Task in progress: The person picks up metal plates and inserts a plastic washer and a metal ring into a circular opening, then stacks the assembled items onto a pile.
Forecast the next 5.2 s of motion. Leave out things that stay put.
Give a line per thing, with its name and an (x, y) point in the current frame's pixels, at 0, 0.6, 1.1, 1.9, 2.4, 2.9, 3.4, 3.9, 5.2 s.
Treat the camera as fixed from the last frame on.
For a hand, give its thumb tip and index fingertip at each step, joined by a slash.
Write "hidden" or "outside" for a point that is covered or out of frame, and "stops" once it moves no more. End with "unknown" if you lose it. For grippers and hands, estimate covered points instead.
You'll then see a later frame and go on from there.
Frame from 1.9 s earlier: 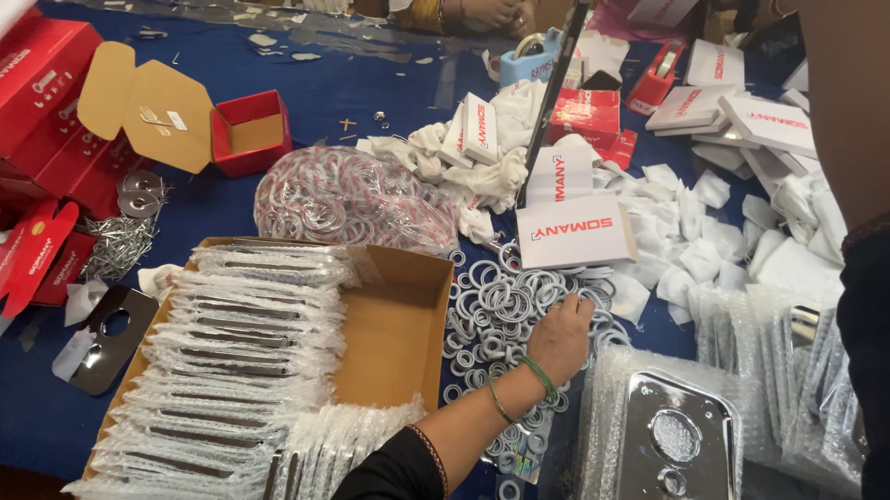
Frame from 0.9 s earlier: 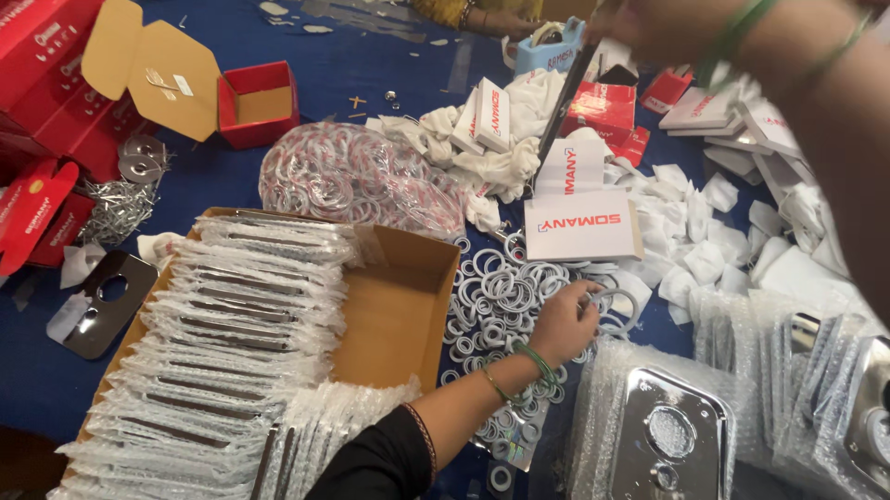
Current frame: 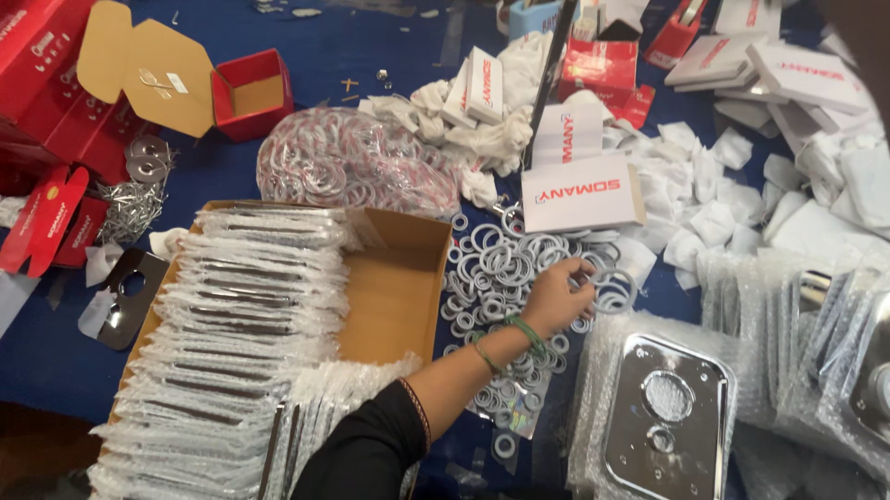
large grey plastic ring: (612, 290) (668, 366) (668, 401) (659, 378) (655, 378) (635, 385) (633, 389) (636, 389) (641, 392)
left hand: (591, 287)/(596, 276) (638, 344)/(643, 340) (648, 387)/(647, 381) (645, 368)/(648, 350) (638, 364)/(637, 353) (621, 360)/(617, 353) (629, 364)/(615, 359) (613, 379)/(617, 358) (625, 395)/(625, 359)
right hand: (625, 47)/(635, 15) (763, 357)/(743, 297) (691, 410)/(692, 391) (671, 375)/(676, 371) (667, 373)/(670, 369) (645, 375)/(653, 376) (635, 368)/(651, 370) (651, 400)/(663, 385) (646, 421)/(652, 371)

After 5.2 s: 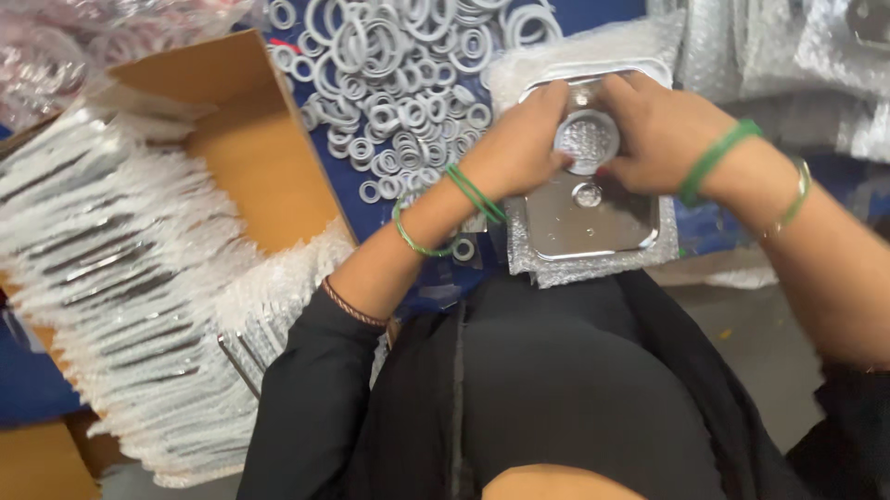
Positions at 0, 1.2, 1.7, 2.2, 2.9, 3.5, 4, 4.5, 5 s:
chrome plate with two holes: (587, 169) (587, 169) (587, 169) (587, 169) (587, 169) (601, 146) (630, 171) outside outside
large grey plastic ring: (585, 140) (588, 118) (588, 118) (588, 118) (588, 118) (591, 121) (624, 149) outside outside
small grey plastic washer: hidden (589, 175) (586, 183) (584, 179) (590, 168) (598, 177) (612, 201) outside outside
left hand: (572, 147)/(561, 101) (579, 167)/(567, 161) (575, 172)/(562, 172) (572, 170)/(554, 165) (580, 148)/(550, 157) (528, 63)/(521, 56) (535, 92)/(555, 67) (577, 115)/(594, 92) (446, 53)/(447, 45)
right hand: (601, 170)/(599, 101) (598, 170)/(605, 165) (595, 170)/(599, 173) (591, 178)/(605, 175) (624, 161)/(630, 158) (659, 147)/(673, 126) (686, 146)/(693, 119) outside outside

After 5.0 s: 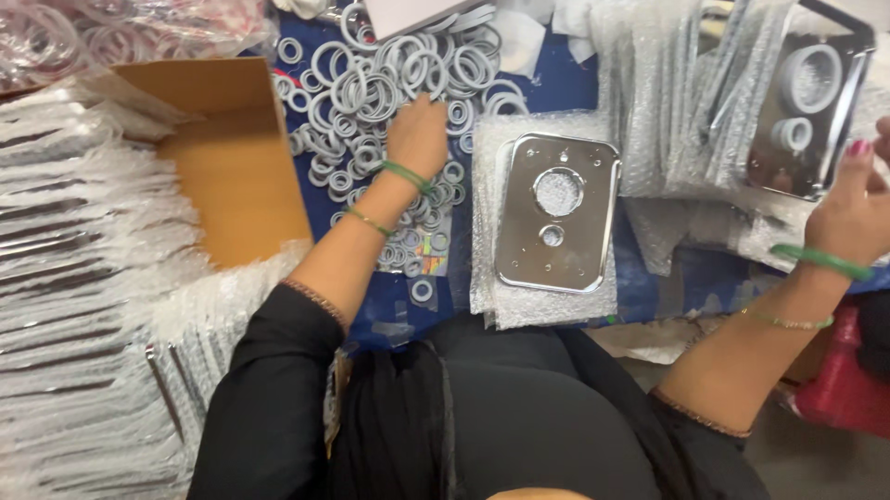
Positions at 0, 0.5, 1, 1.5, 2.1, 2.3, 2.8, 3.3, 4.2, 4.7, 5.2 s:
small grey plastic washer: hidden hidden (572, 192) (563, 218) (544, 227) (546, 230) (548, 231) (564, 224) (571, 220) stops
large grey plastic ring: hidden hidden hidden hidden hidden hidden hidden (410, 54) (559, 179) stops
left hand: (441, 122)/(443, 117) (436, 131)/(437, 124) (555, 201)/(541, 191) (544, 215)/(536, 214) (525, 230)/(519, 220) (525, 233)/(521, 223) (465, 108)/(460, 101) (430, 76)/(427, 68) (548, 168)/(546, 154) (546, 167)/(540, 159) (546, 164)/(539, 159)
right hand: (857, 146)/(870, 135) (751, 208)/(764, 196) (592, 225)/(591, 208) (562, 220)/(565, 216) (543, 232)/(549, 224) (551, 237)/(560, 226) (559, 227)/(561, 225) (565, 229)/(569, 222) (575, 169)/(579, 163) (573, 168)/(577, 158) (573, 167)/(589, 164)

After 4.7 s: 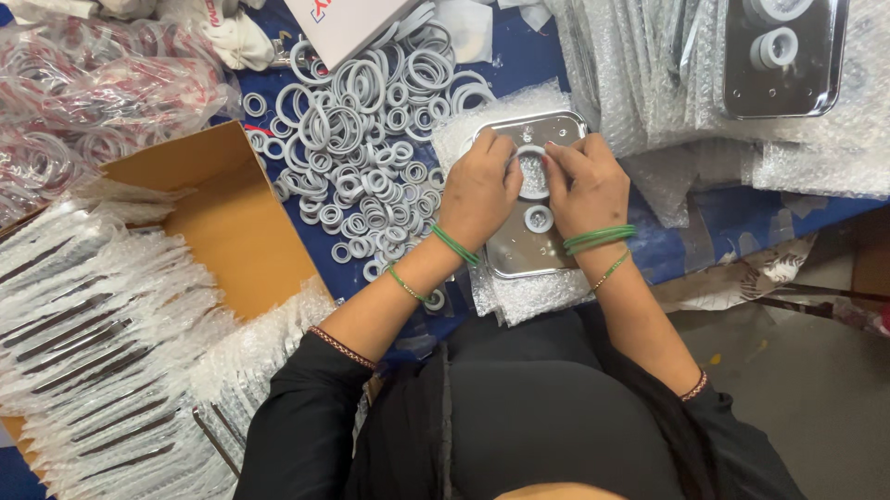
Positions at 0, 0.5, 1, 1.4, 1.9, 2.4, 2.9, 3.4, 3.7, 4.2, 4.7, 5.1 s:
chrome plate with two holes: (534, 194) (534, 194) (534, 194) (534, 194) (534, 194) (534, 194) (534, 194) (562, 204) (570, 219) (570, 218) outside (761, 29)
small grey plastic washer: (538, 218) (538, 218) (538, 218) (538, 218) (538, 218) (538, 218) (538, 218) (571, 235) (587, 250) (579, 248) (795, 35) (773, 60)
large grey plastic ring: (531, 171) (538, 172) (529, 180) (532, 183) (533, 185) (536, 181) (545, 179) (558, 183) (562, 204) (563, 200) outside outside
left hand: (518, 165)/(510, 159) (520, 160)/(511, 157) (512, 188)/(505, 161) (521, 201)/(510, 163) (535, 213)/(516, 163) (520, 197)/(518, 165) (489, 133)/(477, 110) (492, 119)/(492, 118) (507, 115)/(509, 118) (492, 111)/(497, 111) (516, 125)/(525, 121) (487, 123)/(486, 122)
right hand: (546, 160)/(548, 149) (552, 155)/(568, 148) (553, 185)/(554, 164) (556, 193)/(552, 166) (557, 186)/(552, 160) (553, 165)/(565, 156) (617, 189)/(624, 168) (617, 192)/(622, 160) (623, 190)/(625, 162) (625, 192)/(630, 164) outside (872, 34)/outside

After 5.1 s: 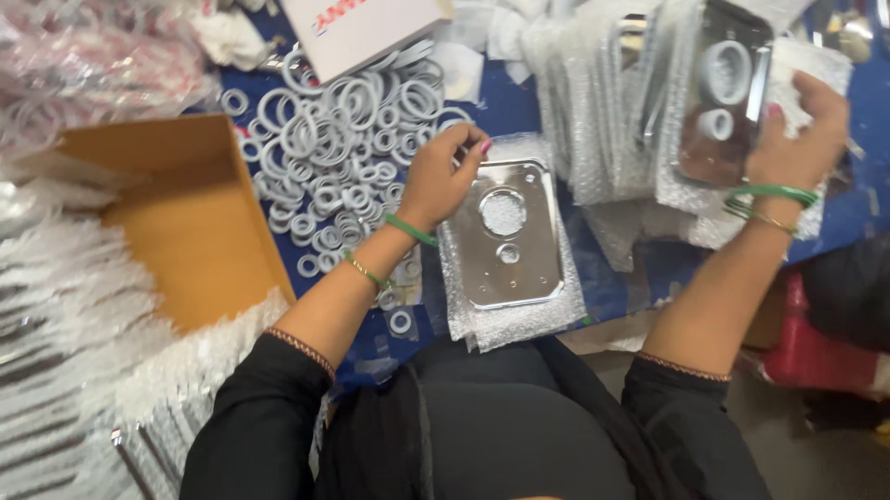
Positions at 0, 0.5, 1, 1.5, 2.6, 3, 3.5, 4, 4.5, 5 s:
small grey plastic washer: hidden hidden (470, 192) (499, 250) (504, 258) (501, 249) (495, 250) (509, 260) stops
large grey plastic ring: hidden hidden hidden hidden hidden hidden hidden (480, 197) (501, 215) (503, 214)
left hand: (482, 148)/(479, 147) (382, 146)/(383, 144) (466, 200)/(462, 183) (494, 245)/(487, 237) (497, 251)/(483, 251) (490, 255)/(476, 250) (330, 137)/(329, 128) (455, 183)/(452, 181) (479, 208)/(473, 201) (484, 210)/(478, 199)
right hand: (774, 119)/(796, 85) (778, 203)/(764, 210) (573, 240)/(568, 224) (504, 248)/(507, 238) (502, 276)/(503, 254) (499, 267)/(504, 246) (511, 261)/(511, 240) (532, 221)/(535, 202) (516, 202)/(519, 195) (518, 216)/(511, 196)

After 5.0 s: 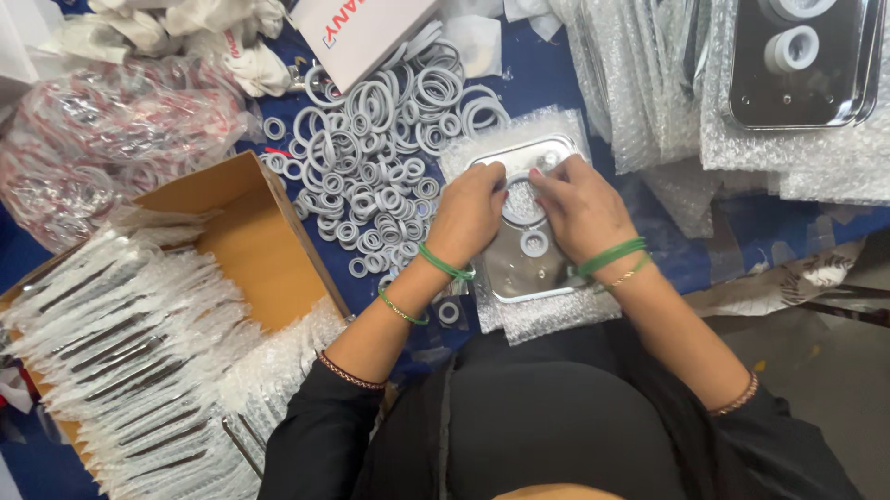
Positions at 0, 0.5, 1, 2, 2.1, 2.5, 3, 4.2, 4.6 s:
chrome plate with two holes: (528, 221) (528, 221) (528, 221) (528, 221) (528, 221) (528, 221) (551, 225) outside outside
small grey plastic washer: (534, 243) (534, 243) (534, 243) (534, 243) (534, 243) (534, 243) (554, 248) hidden outside
large grey plastic ring: (523, 200) (536, 204) (529, 199) (530, 202) (534, 206) (531, 218) (545, 205) hidden outside
left hand: (506, 196)/(499, 185) (520, 219)/(511, 178) (530, 226)/(528, 167) (517, 213)/(531, 172) (518, 212)/(533, 175) (502, 167)/(497, 150) (501, 164)/(482, 143) (517, 165)/(524, 161) (515, 167)/(519, 166)
right hand: (541, 200)/(531, 179) (546, 219)/(540, 179) (552, 212)/(542, 175) (552, 216)/(554, 179) (550, 219)/(554, 182) (594, 228)/(601, 189) (591, 293)/(598, 207) outside outside

